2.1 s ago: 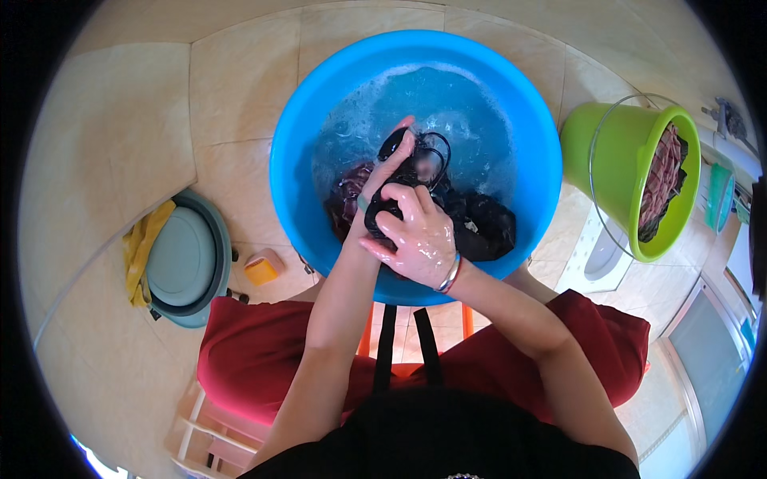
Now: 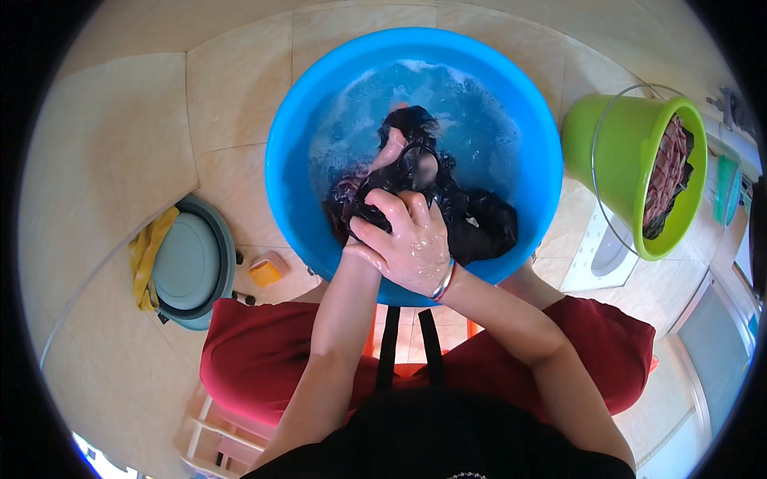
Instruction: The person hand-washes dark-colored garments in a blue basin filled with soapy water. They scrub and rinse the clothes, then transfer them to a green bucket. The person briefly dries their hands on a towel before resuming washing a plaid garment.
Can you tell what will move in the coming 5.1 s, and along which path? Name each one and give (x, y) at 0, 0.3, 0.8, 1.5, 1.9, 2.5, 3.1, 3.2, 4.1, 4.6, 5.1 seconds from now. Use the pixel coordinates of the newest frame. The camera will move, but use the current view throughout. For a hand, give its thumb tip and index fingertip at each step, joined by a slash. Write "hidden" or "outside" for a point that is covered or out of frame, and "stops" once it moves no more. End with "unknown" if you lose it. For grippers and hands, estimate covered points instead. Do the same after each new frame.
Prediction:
black padded bra with thin straps: (405, 165) (395, 176) (421, 183) (416, 128) (402, 177) (391, 186) (417, 138) (413, 130) (403, 161) (403, 173) (417, 161)
left hand: (401, 139)/(408, 114) (386, 156)/(397, 143) (393, 158)/(403, 157) (389, 122)/(383, 111) (398, 138)/(396, 108) (377, 165)/(386, 145) (364, 127)/(372, 123) (397, 135)/(361, 116) (400, 132)/(411, 108) (377, 152)/(404, 159) (374, 145)/(390, 140)
right hand: (366, 241)/(362, 224) (349, 226)/(367, 214) (426, 131)/(433, 136) (438, 123)/(445, 110) (374, 258)/(372, 238) (363, 216)/(381, 224) (460, 118)/(471, 107) (442, 130)/(454, 105) (364, 253)/(375, 235) (355, 223)/(375, 226) (442, 118)/(449, 125)

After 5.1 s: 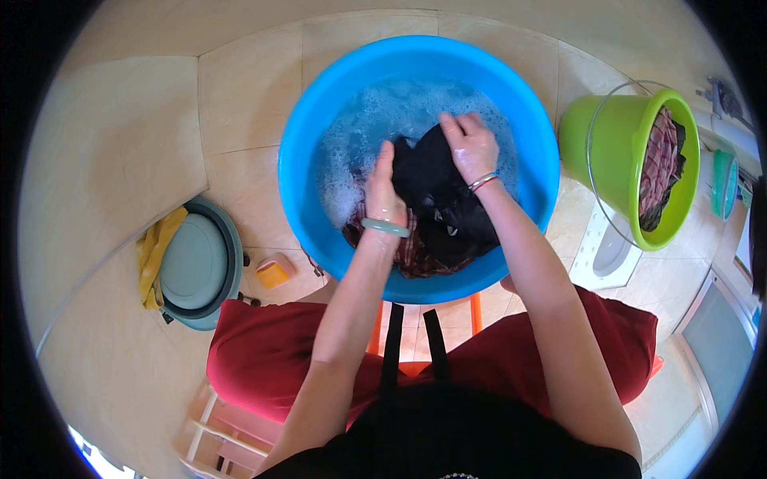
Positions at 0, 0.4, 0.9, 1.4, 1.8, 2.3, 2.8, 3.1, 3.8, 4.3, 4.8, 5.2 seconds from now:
black padded bra with thin straps: (423, 162) (418, 127) (416, 133) (423, 172) (408, 191) (432, 187) (412, 125) (416, 119) (437, 193) (450, 241) (458, 278) (439, 290)
left hand: (383, 145)/(397, 142) (416, 154)/(404, 110) (387, 117)/(391, 118) (415, 141)/(420, 110) (391, 146)/(418, 146) (405, 157)/(416, 164) (390, 154)/(384, 117) (395, 129)/(383, 119) (412, 160)/(456, 159) (467, 230)/(473, 210) (438, 247)/(475, 230) (401, 243)/(452, 219)
right hand: (446, 120)/(452, 128) (436, 138)/(450, 109) (435, 116)/(442, 98) (374, 258)/(376, 242) (380, 214)/(398, 212) (445, 143)/(449, 148) (441, 139)/(453, 113) (447, 122)/(463, 104) (446, 171)/(430, 149) (471, 207)/(432, 160) (473, 235)/(448, 201) (440, 286)/(430, 281)

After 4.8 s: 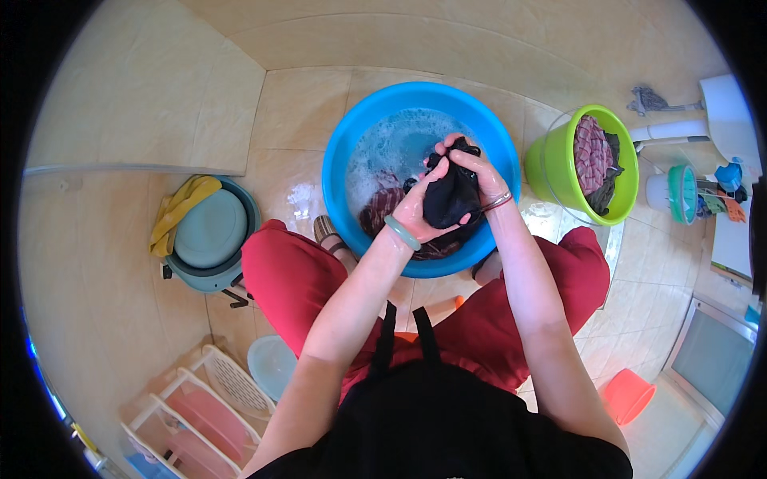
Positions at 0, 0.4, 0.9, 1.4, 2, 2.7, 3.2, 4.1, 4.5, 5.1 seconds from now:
black padded bra with thin straps: (451, 192) (440, 193) (455, 182) (496, 216) (469, 219) (441, 199) (449, 174) (476, 166) (544, 161) (614, 190)
left hand: (439, 162)/(459, 166) (418, 162)/(446, 167) (466, 172)/(463, 166) (485, 229)/(494, 230) (465, 263)/(475, 261) (451, 243)/(462, 241) (407, 132)/(405, 130) (424, 160)/(425, 148) (508, 156)/(498, 127) (600, 187)/(593, 157)
right hand: (458, 149)/(444, 142) (442, 161)/(438, 148) (488, 150)/(468, 150) (455, 137)/(448, 155) (425, 165)/(435, 198) (434, 160)/(432, 188) (474, 152)/(456, 139) (524, 156)/(522, 130) (532, 181)/(548, 150) (617, 193)/(628, 186)

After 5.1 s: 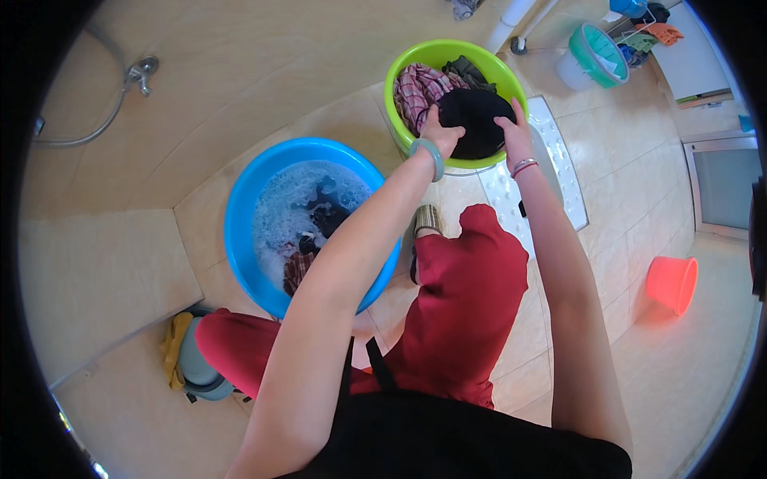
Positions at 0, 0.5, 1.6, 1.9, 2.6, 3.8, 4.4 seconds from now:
black padded bra with thin straps: (473, 122) (460, 112) (438, 134) stops
black garment with white trim: (328, 216) (328, 216) (332, 247) (311, 261) (238, 269) (269, 239) (251, 232)
left hand: (464, 127)/(442, 101) (453, 143)/(450, 123) (319, 286)/(313, 270) (330, 279)/(314, 256) (241, 240)/(235, 226) (256, 233)/(271, 235) (215, 218)/(240, 217)
right hand: (496, 115)/(509, 97) (451, 138)/(476, 101) (358, 242)/(360, 239) (329, 235)/(331, 230) (289, 205)/(279, 203) (314, 181)/(315, 187) (317, 149)/(317, 165)

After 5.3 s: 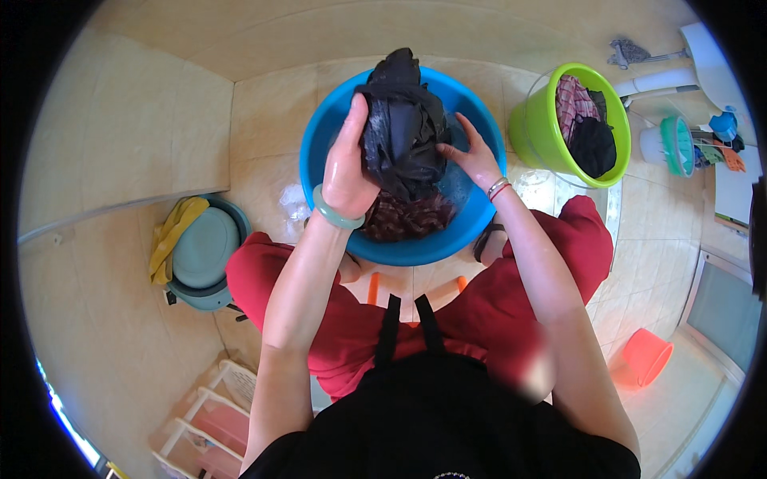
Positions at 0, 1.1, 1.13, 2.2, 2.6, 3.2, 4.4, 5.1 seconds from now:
black garment with white trim: (401, 126) (409, 142) (410, 142) (407, 135) (416, 139) (406, 133) (422, 146) (420, 143)
left hand: (353, 99)/(396, 93) (388, 118)/(401, 104) (391, 118)/(405, 105) (385, 144)/(398, 149) (395, 151)/(415, 149) (390, 156)/(410, 159) (421, 160)/(435, 165) (401, 150)/(408, 162)
right hand: (442, 146)/(456, 118) (368, 221)/(358, 199) (363, 220)/(361, 203) (385, 174)/(395, 183) (390, 175)/(396, 185) (404, 159)/(405, 163) (440, 141)/(441, 159) (401, 164)/(407, 176)

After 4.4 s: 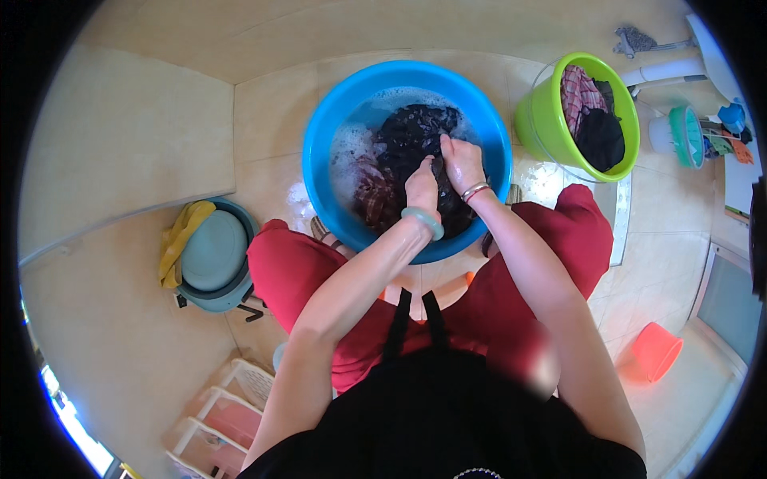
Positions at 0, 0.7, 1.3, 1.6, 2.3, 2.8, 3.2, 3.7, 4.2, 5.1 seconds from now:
black garment with white trim: (423, 144) (419, 141) (423, 146) (429, 153) (417, 162) (408, 161) (418, 128) (418, 128) (418, 128) (420, 145)
left hand: (422, 158)/(437, 162) (401, 149)/(408, 162) (391, 142)/(394, 162) (426, 150)/(437, 153) (370, 144)/(372, 118) (392, 131)/(399, 110) (383, 131)/(399, 141) (396, 137)/(406, 142) (406, 148)/(415, 150) (391, 149)/(401, 155)
right hand: (440, 138)/(443, 156) (400, 164)/(408, 176) (391, 178)/(400, 187) (438, 147)/(439, 146) (466, 121)/(465, 96) (398, 199)/(380, 161) (395, 147)/(407, 156) (402, 140)/(411, 148) (412, 142)/(419, 149) (374, 181)/(378, 177)

